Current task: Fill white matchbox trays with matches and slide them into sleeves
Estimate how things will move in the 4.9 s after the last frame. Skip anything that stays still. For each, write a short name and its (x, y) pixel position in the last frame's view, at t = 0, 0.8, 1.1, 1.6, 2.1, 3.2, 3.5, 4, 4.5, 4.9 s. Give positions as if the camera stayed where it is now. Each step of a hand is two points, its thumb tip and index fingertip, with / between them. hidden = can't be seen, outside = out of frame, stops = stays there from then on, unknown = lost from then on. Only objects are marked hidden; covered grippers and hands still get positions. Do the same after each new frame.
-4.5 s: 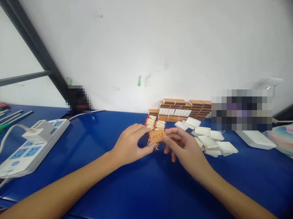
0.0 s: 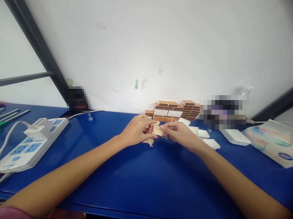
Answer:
white matchbox tray: (157, 130) (165, 125) (165, 126) (165, 126) (165, 128) (164, 127) (165, 126) (167, 123) (178, 119) (188, 121)
bunch of red-tipped matches: (157, 130) (164, 129) (164, 131) stops
left hand: (157, 138)/(159, 123) (164, 138)/(165, 121) (164, 137)/(163, 123) (164, 138)/(164, 122) (164, 138)/(165, 124) (163, 139)/(166, 122) (163, 138)/(167, 123) (163, 138)/(167, 116) (164, 129)/(161, 111) (145, 112)/(145, 110)
right hand: (159, 127)/(163, 135) (167, 126)/(169, 129) (168, 128)/(169, 130) (169, 128)/(169, 130) (170, 129)/(169, 129) (169, 129)/(169, 128) (169, 127)/(169, 129) (172, 124)/(171, 124) (183, 117)/(184, 120) (192, 117)/(194, 122)

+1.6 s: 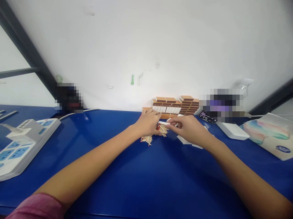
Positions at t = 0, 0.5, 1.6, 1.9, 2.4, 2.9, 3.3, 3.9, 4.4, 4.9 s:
white matchbox tray: (163, 123) (163, 125) (163, 124) (163, 123) (165, 120) (177, 115) (186, 117) hidden hidden hidden
left hand: (162, 135)/(162, 119) (163, 136)/(163, 121) (162, 136)/(164, 119) (162, 136)/(165, 120) (162, 136)/(164, 113) (162, 126)/(159, 107) (142, 109)/(142, 108) (146, 111)/(144, 107) (149, 114)/(144, 108) (148, 115)/(145, 112)
right hand: (167, 125)/(167, 127) (168, 127)/(167, 126) (167, 126)/(167, 125) (168, 124)/(167, 127) (171, 121)/(169, 121) (181, 113)/(183, 116) (190, 113)/(193, 118) (188, 111)/(189, 115) (187, 112)/(187, 116) (186, 113)/(186, 117)

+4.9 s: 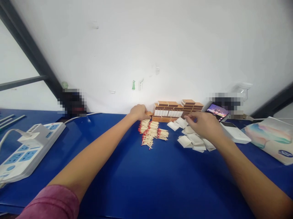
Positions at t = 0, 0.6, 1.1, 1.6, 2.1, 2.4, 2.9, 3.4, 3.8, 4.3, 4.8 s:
orange matchbox sleeve: (149, 113) (150, 113) (150, 113) (150, 114) (151, 113) (150, 114) (148, 111) (128, 121) (126, 122) (126, 119) (147, 134)
orange matchbox: hidden hidden hidden hidden hidden hidden (148, 115) (128, 125) (125, 125) stops
left hand: (150, 119)/(146, 115) (150, 118)/(147, 115) (149, 118)/(147, 114) (149, 119)/(148, 114) (151, 115)/(149, 111) (150, 119)/(147, 114) (148, 115)/(145, 113) (133, 124)/(131, 117) (129, 126)/(129, 122) (126, 124)/(130, 116) (146, 140)/(147, 129)
right hand: (186, 117)/(187, 120) (186, 117)/(187, 120) (186, 117)/(186, 121) (185, 117)/(186, 121) (185, 118)/(186, 121) (185, 118)/(185, 121) (185, 118)/(185, 121) (183, 118)/(184, 122) (184, 117)/(185, 122) (174, 121)/(175, 125) (148, 134)/(148, 136)

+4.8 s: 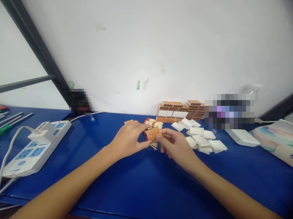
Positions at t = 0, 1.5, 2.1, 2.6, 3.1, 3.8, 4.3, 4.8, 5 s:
orange matchbox sleeve: (154, 134) (157, 135) (192, 118) (192, 122) stops
white matchbox tray: hidden (149, 138) (152, 136) (153, 137) (155, 139) (165, 135) (168, 127) stops
bunch of red-tipped matches: hidden (149, 138) (151, 135) (153, 137) (155, 139) (165, 135) (169, 132) (167, 136) (167, 138)
left hand: (151, 140)/(152, 129) (154, 141)/(151, 132) (154, 140)/(150, 131) (155, 141)/(151, 134) (157, 145)/(154, 134) (166, 143)/(167, 126) (167, 142)/(173, 120) (165, 142)/(169, 122) (165, 143)/(169, 122)
right hand: (154, 134)/(153, 136) (159, 130)/(160, 137) (198, 114)/(201, 116) (225, 115)/(228, 108) (193, 116)/(191, 117) (168, 131)/(168, 136) (172, 129)/(172, 132) (170, 131)/(171, 134) (170, 131)/(171, 134)

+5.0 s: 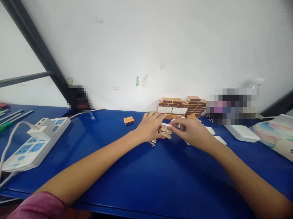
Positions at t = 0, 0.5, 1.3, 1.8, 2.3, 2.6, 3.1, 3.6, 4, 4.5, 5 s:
white matchbox tray: (166, 125) (166, 125) (165, 126) (166, 126) (166, 126) (167, 125) (166, 126) (167, 125) (180, 111) (202, 106) hidden
left hand: (164, 139)/(168, 118) (165, 139)/(169, 118) (167, 141)/(169, 119) (167, 142)/(170, 119) (167, 141)/(170, 120) (168, 141)/(171, 120) (168, 143)/(171, 120) (170, 143)/(170, 119) (169, 122)/(169, 108) (135, 120)/(135, 116) (132, 124)/(127, 119)
right hand: (169, 127)/(170, 129) (170, 127)/(170, 128) (169, 127)/(169, 127) (170, 127)/(169, 127) (170, 127)/(171, 129) (170, 127)/(170, 129) (170, 127)/(171, 129) (171, 126)/(171, 127) (183, 115)/(183, 115) (209, 106)/(210, 112) (202, 118)/(208, 121)

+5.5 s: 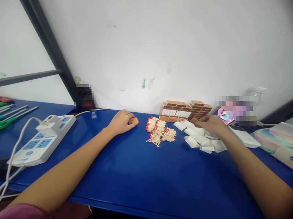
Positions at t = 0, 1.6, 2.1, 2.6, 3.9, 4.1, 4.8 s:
orange matchbox sleeve: (195, 121) (213, 97) (212, 99) (211, 102) (205, 102) stops
orange matchbox: (133, 121) (136, 122) (135, 122) (134, 121) (133, 121) (134, 120) (154, 129)
left hand: (137, 122)/(135, 119) (138, 124)/(133, 122) (138, 125)/(133, 122) (136, 124)/(131, 121) (135, 123)/(130, 121) (136, 123)/(132, 120) (157, 137)/(154, 124)
right hand: (193, 121)/(199, 124) (214, 102)/(215, 102) (210, 104)/(213, 105) (210, 104)/(208, 107) (208, 105)/(214, 104) (210, 104)/(218, 101) (158, 128)/(160, 128)

